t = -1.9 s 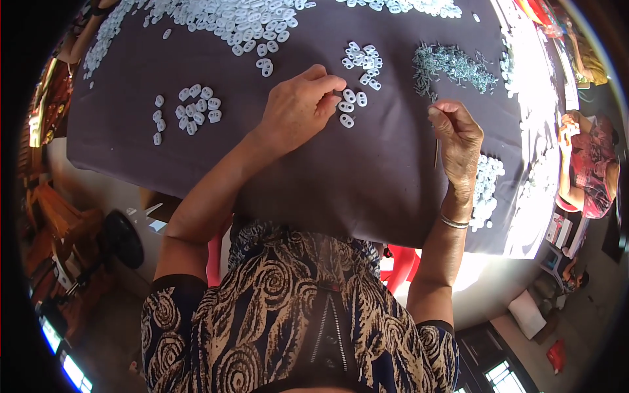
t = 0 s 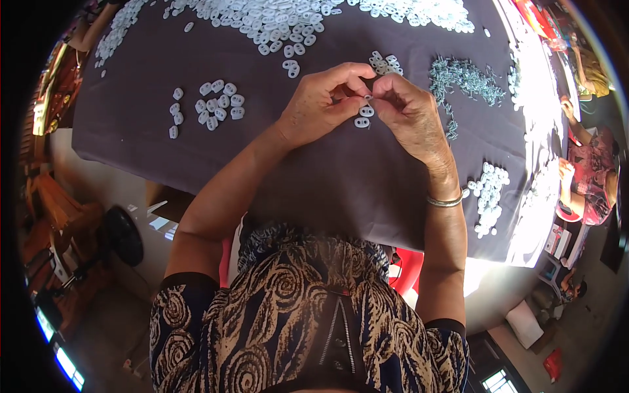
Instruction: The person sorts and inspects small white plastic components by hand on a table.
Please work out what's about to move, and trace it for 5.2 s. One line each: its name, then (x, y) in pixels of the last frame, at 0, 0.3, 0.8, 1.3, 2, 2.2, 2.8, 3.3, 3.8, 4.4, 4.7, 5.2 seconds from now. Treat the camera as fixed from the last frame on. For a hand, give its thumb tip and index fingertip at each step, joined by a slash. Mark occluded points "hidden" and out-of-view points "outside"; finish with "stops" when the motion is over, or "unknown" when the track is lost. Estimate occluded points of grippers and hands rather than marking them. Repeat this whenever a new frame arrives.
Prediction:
white oval plastic shell: (362, 123) (362, 123) (362, 123) (362, 123) (362, 123) (362, 123) (362, 123) (362, 123) (358, 122) (371, 112) (380, 107) (376, 99)
small white plastic insert: (367, 98) (364, 94) (366, 94) (370, 107) (369, 103) (368, 104) (365, 102) (362, 92) (359, 88) (357, 84) (362, 92) (370, 111)
small metal spring clip: (371, 97) (368, 92) (362, 90) (365, 93) (369, 98) (368, 98) (365, 98) (363, 87) (360, 83) (357, 79) (363, 86) hidden
left hand: (360, 102)/(373, 75) (358, 97)/(368, 70) (360, 93)/(363, 66) (368, 107)/(373, 79) (366, 105)/(369, 72) (367, 105)/(368, 71) (364, 101)/(364, 68) (359, 94)/(358, 61) (354, 89)/(351, 58) (353, 86)/(349, 57) (357, 92)/(356, 62) (368, 113)/(373, 80)
right hand: (377, 102)/(380, 98) (376, 98)/(374, 93) (374, 126)/(376, 121) (388, 101)/(387, 100) (376, 93)/(376, 91) (376, 94)/(376, 91) (373, 94)/(373, 89) (386, 94)/(385, 87) (363, 124)/(367, 115) (375, 114)/(375, 107) (387, 111)/(388, 103) (383, 96)/(380, 89)

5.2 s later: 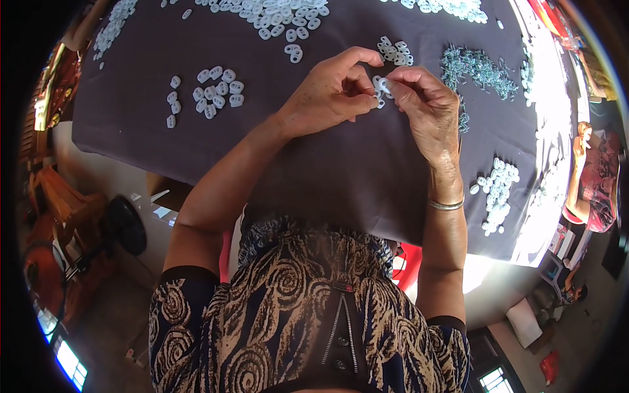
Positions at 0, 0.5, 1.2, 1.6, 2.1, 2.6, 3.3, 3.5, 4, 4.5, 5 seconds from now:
white oval plastic shell: (385, 86) (384, 89) (379, 90) (383, 91) (380, 99) (325, 91) (251, 89) stops
left hand: (376, 101)/(382, 67) (374, 100)/(383, 65) (374, 97)/(379, 65) (375, 89)/(380, 65) (376, 94)/(382, 69) (373, 97)/(392, 79) (248, 74)/(252, 69) (278, 64)/(280, 55) (369, 93)/(382, 78) (358, 78)/(369, 64) (384, 101)/(397, 74)
right hand: (392, 83)/(390, 77) (392, 86)/(389, 81) (376, 104)/(379, 84) (375, 103)/(382, 81) (369, 107)/(380, 86) (353, 115)/(379, 111) (411, 73)/(413, 71) (413, 73)/(414, 66) (405, 82)/(405, 74) (411, 102)/(417, 97) (406, 98)/(404, 95)

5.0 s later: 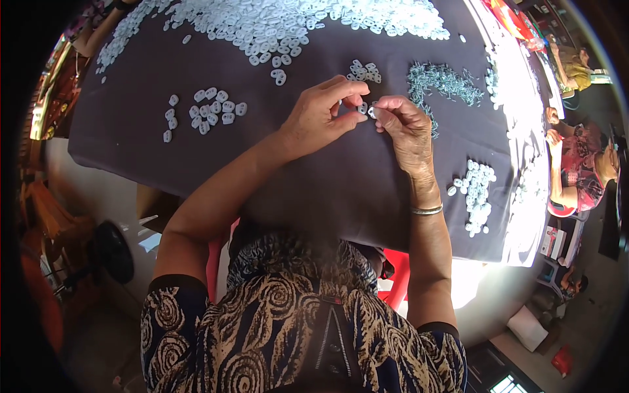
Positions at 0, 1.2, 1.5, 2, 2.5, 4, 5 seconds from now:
small white plastic insert: (372, 113) (359, 121) (362, 117) (352, 113) (356, 109) (359, 116) (343, 101)
small metal spring clip: hidden hidden hidden hidden hidden (357, 112) (340, 97)
left hand: (358, 116)/(368, 90) (351, 122)/(367, 87) (357, 121)/(367, 92) (348, 112)/(349, 89) (351, 111)/(351, 89) (355, 116)/(356, 93) (340, 101)/(337, 79)
right hand: (378, 112)/(376, 110) (366, 123)/(364, 123) (369, 119)/(365, 119) (382, 111)/(383, 108) (427, 108)/(427, 105) (361, 106)/(358, 107) (399, 90)/(398, 88)

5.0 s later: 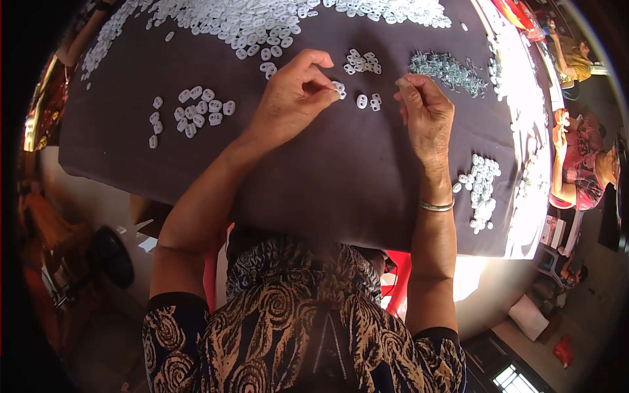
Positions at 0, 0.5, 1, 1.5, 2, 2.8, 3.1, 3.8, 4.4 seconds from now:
white oval plastic shell: (362, 101) (362, 100) (343, 112) (345, 113) (344, 119) (364, 103) stops
small white plastic insert: (340, 93) (333, 94) (343, 96) (334, 83) (342, 89) (357, 118) stops
small metal spring clip: (336, 89) (332, 87) (342, 90) (335, 76) (342, 83) (359, 112) stops
left hand: (337, 94)/(333, 70) (330, 87)/(330, 64) (338, 93)/(338, 69) (330, 83)/(326, 60) (337, 88)/(335, 64) (351, 115)/(354, 87) stops
right hand: (401, 81)/(400, 79) (370, 105)/(371, 88) (368, 105)/(366, 99) (355, 110)/(355, 99) (348, 119)/(350, 113) (369, 100)/(365, 95) stops

